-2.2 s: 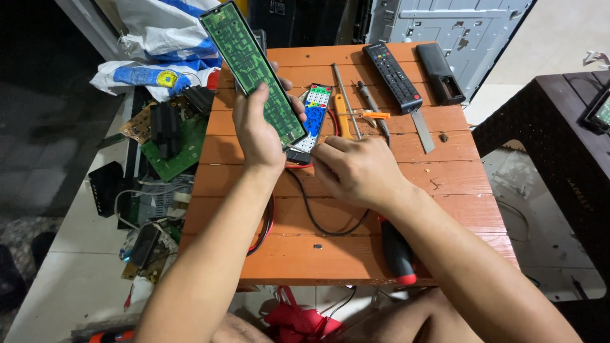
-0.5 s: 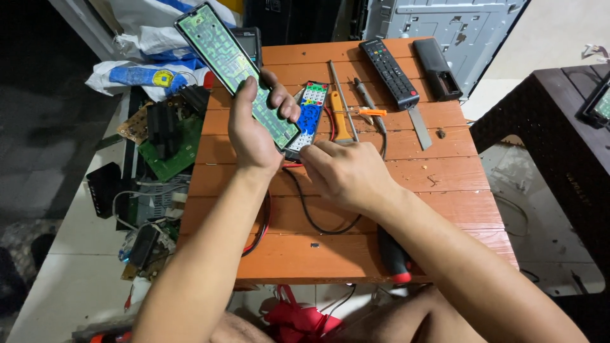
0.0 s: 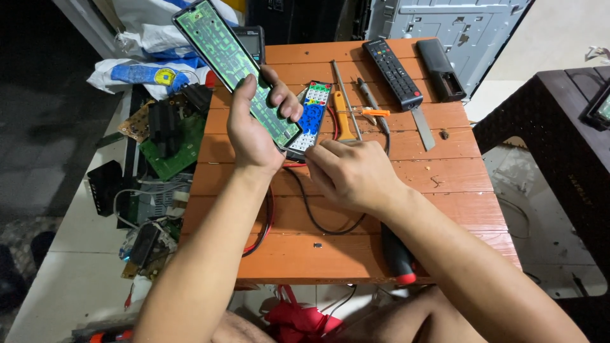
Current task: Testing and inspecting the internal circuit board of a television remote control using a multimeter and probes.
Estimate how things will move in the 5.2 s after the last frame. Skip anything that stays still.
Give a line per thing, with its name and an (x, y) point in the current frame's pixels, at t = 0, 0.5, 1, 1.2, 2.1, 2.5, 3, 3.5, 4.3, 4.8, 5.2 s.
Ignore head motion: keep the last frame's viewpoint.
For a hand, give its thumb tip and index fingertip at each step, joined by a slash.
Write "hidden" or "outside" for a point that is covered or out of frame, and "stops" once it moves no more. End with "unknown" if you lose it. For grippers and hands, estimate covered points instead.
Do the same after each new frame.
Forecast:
remote control half with green circuit board: (238, 73) (237, 76) (236, 75) (235, 75) (232, 90) (233, 90) (247, 92) (249, 100) (255, 95) stops
flat metal cutter blade: (423, 129) (423, 129) (423, 129) (423, 129) (421, 124) (421, 123) (454, 174) (456, 140) (336, 138) (336, 136) (333, 134)
left hand: (250, 77)/(270, 74) (248, 77)/(268, 75) (248, 79)/(267, 76) (248, 79)/(268, 77) (246, 85)/(264, 80) (244, 82)/(262, 83) (277, 82)/(271, 83) (307, 105)/(291, 95) (319, 103)/(292, 84) stops
right hand: (311, 161)/(317, 163) (309, 161)/(318, 164) (309, 160)/(318, 164) (313, 163)/(316, 161) (407, 99)/(414, 101) (414, 122)/(473, 90) (459, 178)/(479, 156) (444, 138)/(455, 125) (335, 138)/(336, 115) (341, 135)/(337, 116) (337, 140)/(332, 124)

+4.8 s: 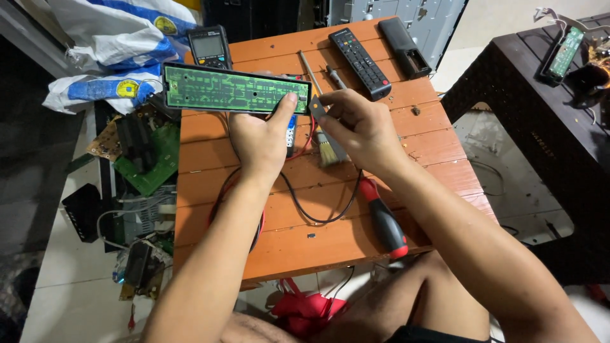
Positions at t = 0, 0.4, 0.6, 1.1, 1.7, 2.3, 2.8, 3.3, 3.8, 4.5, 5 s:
remote control half with green circuit board: (236, 91) (239, 89) (240, 88) (243, 88) (244, 86) (292, 98) (296, 106) (290, 105) (286, 103) (282, 101) (295, 118)
flat metal cutter blade: (322, 119) (319, 118) (321, 114) (322, 114) (326, 110) (374, 84) (366, 83) (382, 70) (373, 75) (369, 75) hidden
left hand: (301, 93)/(275, 76) (299, 94)/(273, 77) (299, 95)/(272, 77) (301, 96)/(277, 83) (301, 98)/(277, 84) (310, 108)/(315, 91) (263, 78)/(315, 89) (268, 81)/(311, 84) (280, 92)/(307, 90) (281, 96)/(305, 90) (298, 107)/(283, 98)
right hand: (325, 119)/(320, 101) (323, 124)/(315, 109) (326, 120)/(318, 104) (327, 119)/(318, 103) (330, 116)/(321, 98) (377, 75)/(383, 58) (370, 81)/(372, 64) (368, 83)/(385, 63) (362, 87)/(374, 70) (364, 90)/(371, 64) (376, 104)/(384, 95)

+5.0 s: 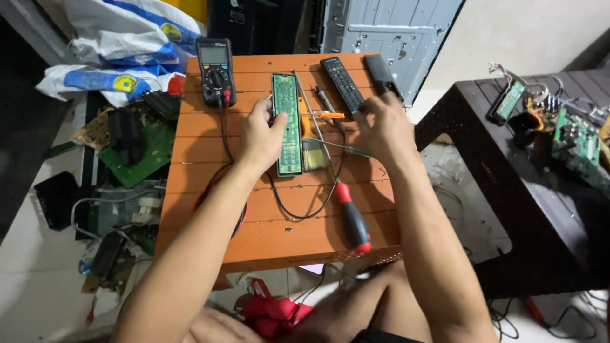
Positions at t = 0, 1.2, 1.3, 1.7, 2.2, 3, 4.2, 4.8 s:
remote control half with green circuit board: (287, 124) (293, 157) stops
black multimeter probe: (325, 103) (325, 103) (325, 103) (332, 105) (335, 112) (343, 108) (354, 113) (340, 122)
red multimeter test lead: (244, 210) (256, 164) (262, 161) (261, 162) (252, 170) (230, 161) (247, 140) (242, 142)
small orange screwdriver: (331, 115) hidden hidden hidden (351, 134) (339, 115) hidden hidden
left hand: (290, 116)/(278, 107) (250, 173)/(249, 153) (253, 175)/(258, 157) (249, 169)/(248, 164) (254, 194)/(253, 172) (235, 185)/(239, 166) (221, 194)/(218, 174) (220, 196)/(216, 177)
right hand: (356, 121)/(362, 114) (321, 145)/(317, 130) (324, 138)/(324, 129) (333, 134)/(337, 129) (359, 120)/(363, 115) (363, 113)/(363, 99) (370, 93)/(368, 82) (335, 128)/(328, 127)

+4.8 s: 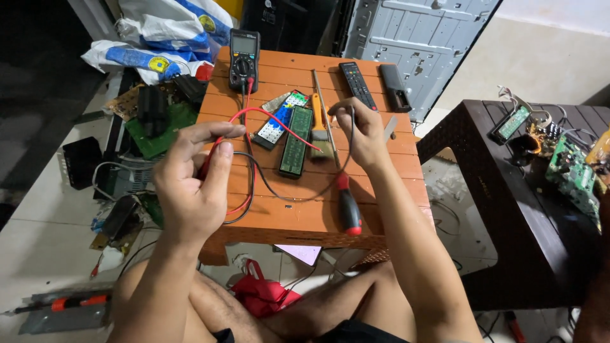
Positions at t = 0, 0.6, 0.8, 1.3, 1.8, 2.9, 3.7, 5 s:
black multimeter probe: (345, 111) (350, 115) (358, 111) (338, 130) (352, 125) (334, 137) (338, 136) (340, 137)
red multimeter test lead: (254, 110) (277, 99) (307, 105) (306, 140) (284, 160) (301, 163) (303, 163) (308, 163)
left hand: (227, 149)/(226, 129) (241, 161)/(253, 134) (254, 153)/(276, 138) (307, 137)/(311, 129) (281, 134)/(281, 131) (279, 144)/(283, 141) (278, 141)/(281, 139) (280, 136)/(282, 135)
right hand: (339, 116)/(333, 116) (336, 115)/(331, 116) (343, 112)/(339, 109) (320, 132)/(319, 134) (379, 100)/(341, 109) (318, 131)/(315, 140) stops

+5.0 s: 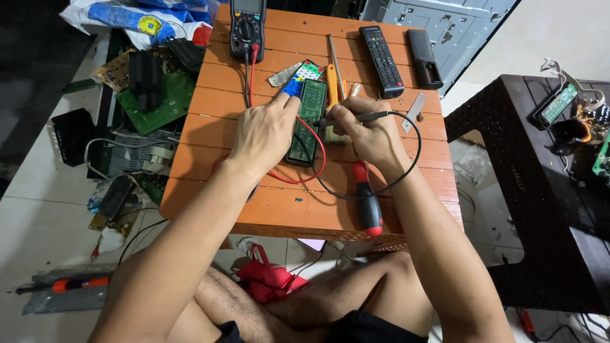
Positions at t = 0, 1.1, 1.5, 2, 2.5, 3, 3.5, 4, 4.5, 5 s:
black multimeter probe: (360, 118) (359, 118) (358, 117) (349, 127) (357, 129) (367, 127) (372, 124) stops
red multimeter test lead: (319, 145) (324, 149) (324, 149) (326, 151) stops
left hand: (289, 112)/(291, 111) (292, 123)/(290, 127) (292, 125)/(292, 126) (293, 124)/(294, 126) (293, 125)/(293, 126) (295, 127)/(293, 125) (296, 125)/(294, 125) (297, 125)/(296, 125) (297, 121)/(296, 117) (291, 126)/(296, 123)
right hand: (335, 109)/(330, 119) (335, 106)/(330, 114) (335, 107)/(330, 116) (322, 124)/(322, 114) (325, 128)/(324, 121) (331, 139)/(325, 138) (339, 140)/(335, 141) (341, 139)/(336, 140) (340, 138)/(334, 135) (344, 136)/(338, 134)

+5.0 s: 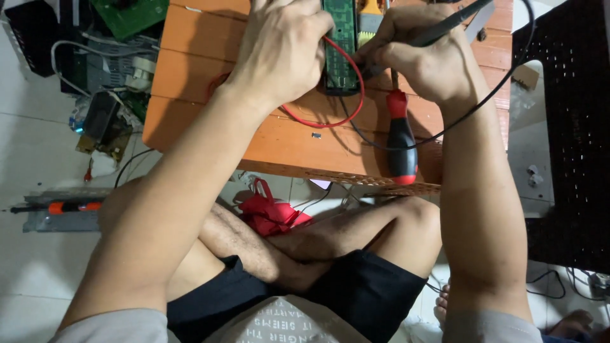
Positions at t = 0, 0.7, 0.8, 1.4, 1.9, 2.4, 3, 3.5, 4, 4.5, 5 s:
red multimeter test lead: (360, 81) (366, 58) (368, 56) (372, 30) (371, 32) stops
left hand: (314, 36)/(320, 33) (323, 18)/(330, 4) (323, 14)/outside (328, 16)/(324, 11) (328, 19)/(326, 13) (324, 17)/(325, 10) (323, 20)/(323, 11) stops
right hand: (385, 57)/(377, 53) (383, 54)/(377, 51) (386, 24)/(390, 39) (388, 40)/(379, 16) (379, 56)/(369, 49) (377, 56)/(374, 54) (385, 65)/(382, 64) (387, 67)/(378, 63) (385, 64)/(378, 63) stops

